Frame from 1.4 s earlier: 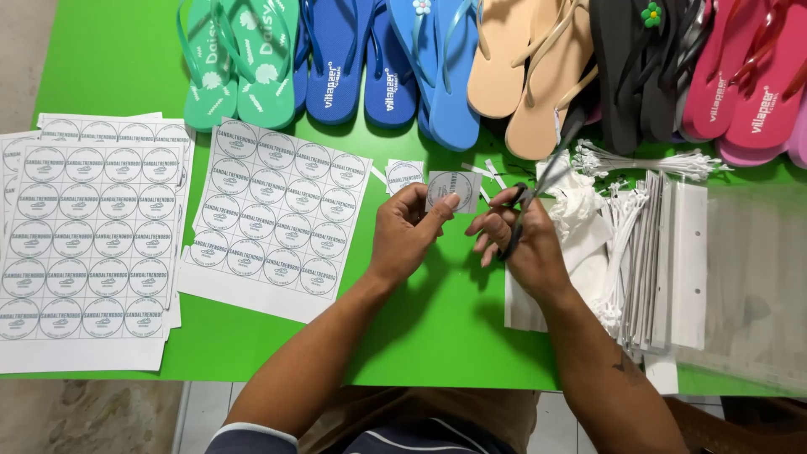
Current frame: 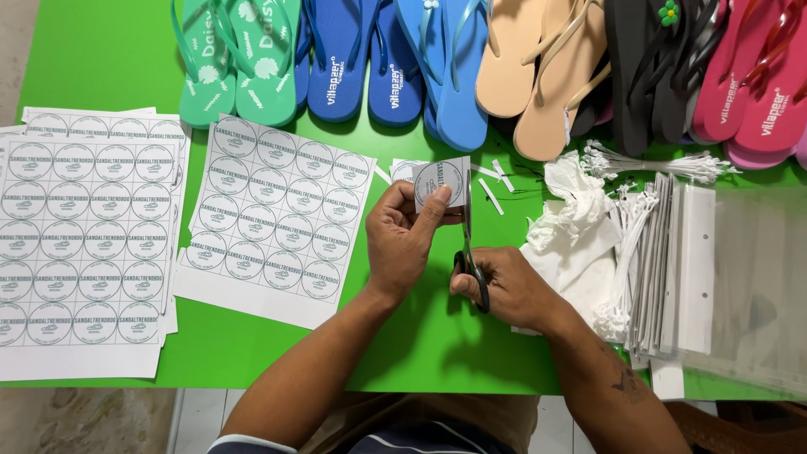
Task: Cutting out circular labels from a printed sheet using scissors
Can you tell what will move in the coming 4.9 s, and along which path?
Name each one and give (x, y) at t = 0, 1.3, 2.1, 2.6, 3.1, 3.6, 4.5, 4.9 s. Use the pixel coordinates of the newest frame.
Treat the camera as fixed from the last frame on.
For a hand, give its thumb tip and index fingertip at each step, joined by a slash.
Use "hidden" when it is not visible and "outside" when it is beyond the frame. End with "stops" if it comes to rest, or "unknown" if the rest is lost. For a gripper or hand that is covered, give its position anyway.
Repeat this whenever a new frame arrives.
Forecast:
small square cut-out label: (440, 184) (442, 186) (442, 186) (440, 184) (438, 184) (439, 183) (435, 183) (424, 190)

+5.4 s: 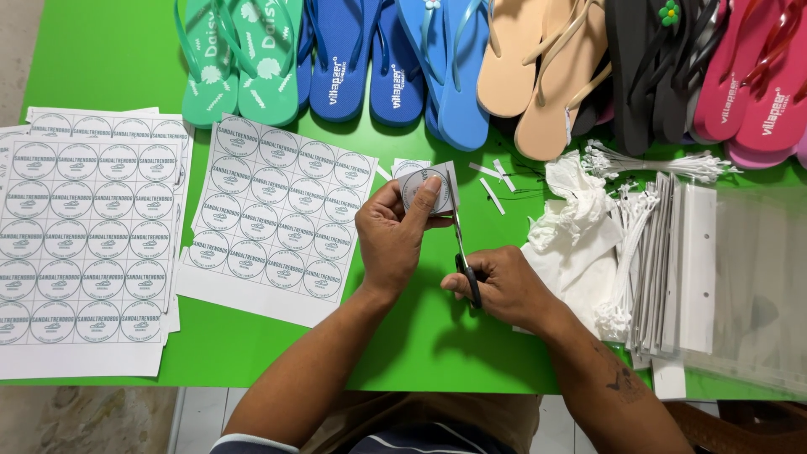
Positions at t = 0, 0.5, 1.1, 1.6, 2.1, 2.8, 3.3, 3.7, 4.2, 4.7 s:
black-handled scissors: (460, 246) (461, 246) (462, 246) (463, 245) (465, 242) (563, 217) (565, 211) (575, 212) (565, 210) (563, 207)
small square cut-out label: (425, 189) (429, 192) (429, 191) (432, 194) (432, 194) (467, 218) (475, 213) (417, 162) (412, 176) (412, 176)
thin white paper strip: hidden hidden hidden hidden hidden (443, 194) (443, 194) (443, 194) (443, 194) (463, 188)
left hand: (435, 179)/(434, 194) (438, 182)/(437, 193) (438, 182)/(436, 193) (442, 185)/(440, 195) (443, 182)/(441, 192) (477, 201)/(501, 190) (471, 202)/(461, 196) (408, 169)/(400, 178) (408, 180)/(384, 170) (470, 231)/(458, 202)
right hand: (441, 277)/(460, 298) (444, 275)/(461, 295) (443, 275)/(460, 295) (445, 274)/(459, 294) (441, 269)/(458, 291) (488, 223)/(516, 213) (491, 220)/(522, 210) (504, 209)/(536, 205) (492, 219)/(522, 206) (497, 214)/(516, 208)

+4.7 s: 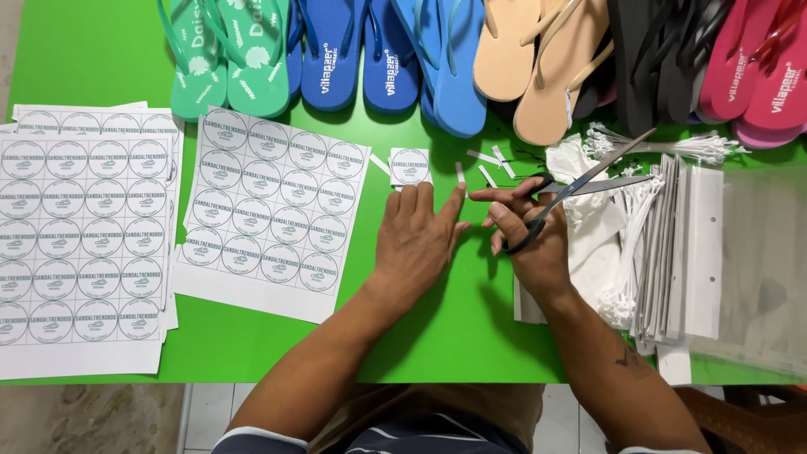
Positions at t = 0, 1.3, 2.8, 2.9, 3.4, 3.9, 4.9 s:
black-handled scissors: (564, 193) (564, 195) (593, 182) (602, 184) (585, 176) (496, 210) (473, 228)
printed label sheet with notched edge: (271, 212) (271, 212) (455, 120) (470, 103) (435, 109) (331, 85) (363, 106)
left hand: (469, 220)/(457, 191) (261, 127)/(203, 99) (457, 288)/(421, 253) (497, 280)/(454, 264) (451, 182)/(458, 214) (407, 148)/(414, 164) (446, 196)/(424, 173)
right hand: (496, 203)/(515, 195) (508, 197)/(518, 194) (533, 176)/(567, 184) (544, 175)/(575, 184) (535, 179)/(554, 176) (475, 230)/(449, 236) (451, 259)/(473, 283)

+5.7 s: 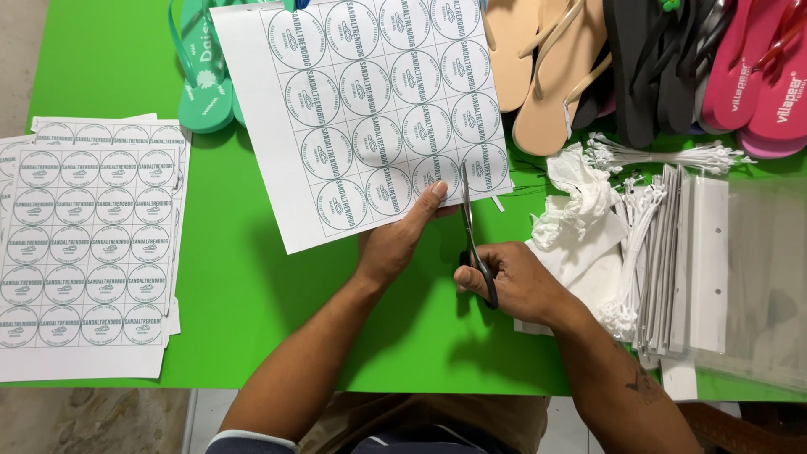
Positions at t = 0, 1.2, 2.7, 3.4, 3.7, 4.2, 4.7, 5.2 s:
black-handled scissors: (470, 237) (469, 232) (475, 227) (473, 225) (473, 225) (479, 225) stops
printed label sheet with notched edge: (364, 116) (360, 116) (373, 123) (372, 123) (372, 124) (384, 124) stops
left hand: (455, 193)/(427, 164) (455, 192)/(432, 168) (467, 207)/(444, 183) (464, 205)/(445, 182) (461, 208)/(443, 185) (477, 201)/(452, 172) (465, 215)/(444, 186) (467, 209)/(452, 184)
right hand: (450, 268)/(470, 292) (450, 264)/(467, 292) (453, 260)/(471, 289) (454, 258)/(472, 290) (455, 258)/(472, 290) (456, 255)/(471, 286) stops

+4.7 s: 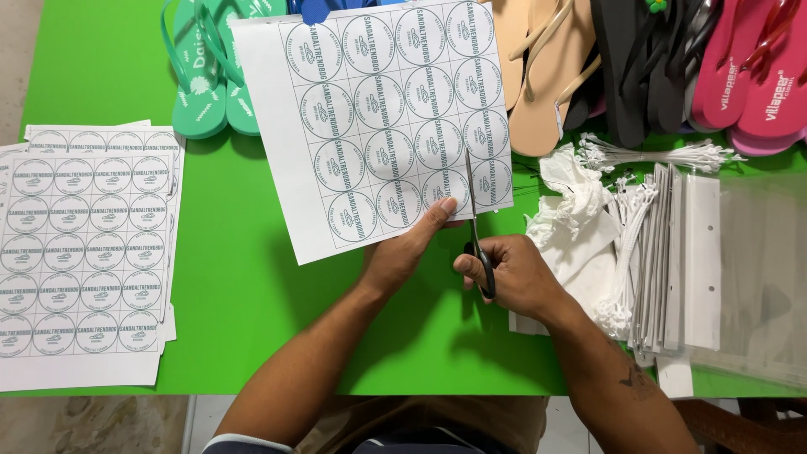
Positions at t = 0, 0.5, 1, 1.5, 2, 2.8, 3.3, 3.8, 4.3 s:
black-handled scissors: (474, 226) (473, 224) (473, 224) (479, 221) (484, 220) (481, 219) (481, 219) (480, 217) (489, 216)
printed label sheet with notched edge: (380, 127) (379, 130) (378, 130) (388, 128) (394, 129) (393, 133) (393, 135) (390, 134) (401, 137)
left hand: (458, 217)/(437, 188) (460, 211)/(445, 187) (458, 216)/(438, 193) (460, 224)/(444, 199) (462, 223)/(445, 196) (466, 222)/(452, 196) (475, 219)/(458, 191) (468, 220)/(446, 191) (470, 219)/(451, 188)
right hand: (451, 253)/(468, 284) (453, 254)/(469, 286) (453, 255)/(471, 287) (454, 250)/(472, 282) (457, 249)/(476, 281) (457, 246)/(476, 280) (456, 246)/(476, 281) (457, 247)/(474, 280) (465, 244)/(480, 277)

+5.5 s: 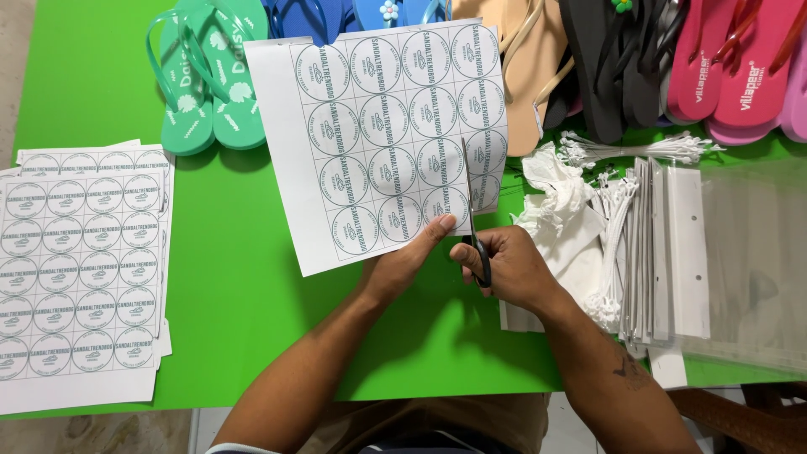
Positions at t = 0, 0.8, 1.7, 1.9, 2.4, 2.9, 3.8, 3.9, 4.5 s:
black-handled scissors: (472, 214) (472, 213) (489, 208) (489, 208) (486, 208) (486, 204) (483, 202) (484, 203) (495, 200)
printed label sheet with notched edge: (382, 145) (384, 145) (408, 155) (409, 155) (407, 156) (406, 159) (407, 159) (407, 159) (417, 167)
left hand: (455, 218)/(435, 191) (462, 218)/(437, 187) (473, 245)/(472, 232) (474, 244)/(475, 232) (480, 241)/(481, 230) (480, 234)/(483, 225) (480, 233)/(480, 219) (477, 231)/(482, 221) (486, 240)/(487, 228)
right hand: (449, 242)/(467, 278) (450, 244)/(466, 278) (463, 234)/(476, 266) (463, 235)/(473, 267) (463, 231)/(476, 268) (462, 227)/(478, 267) (460, 226)/(479, 266) (460, 226)/(480, 266) (470, 227)/(492, 261)

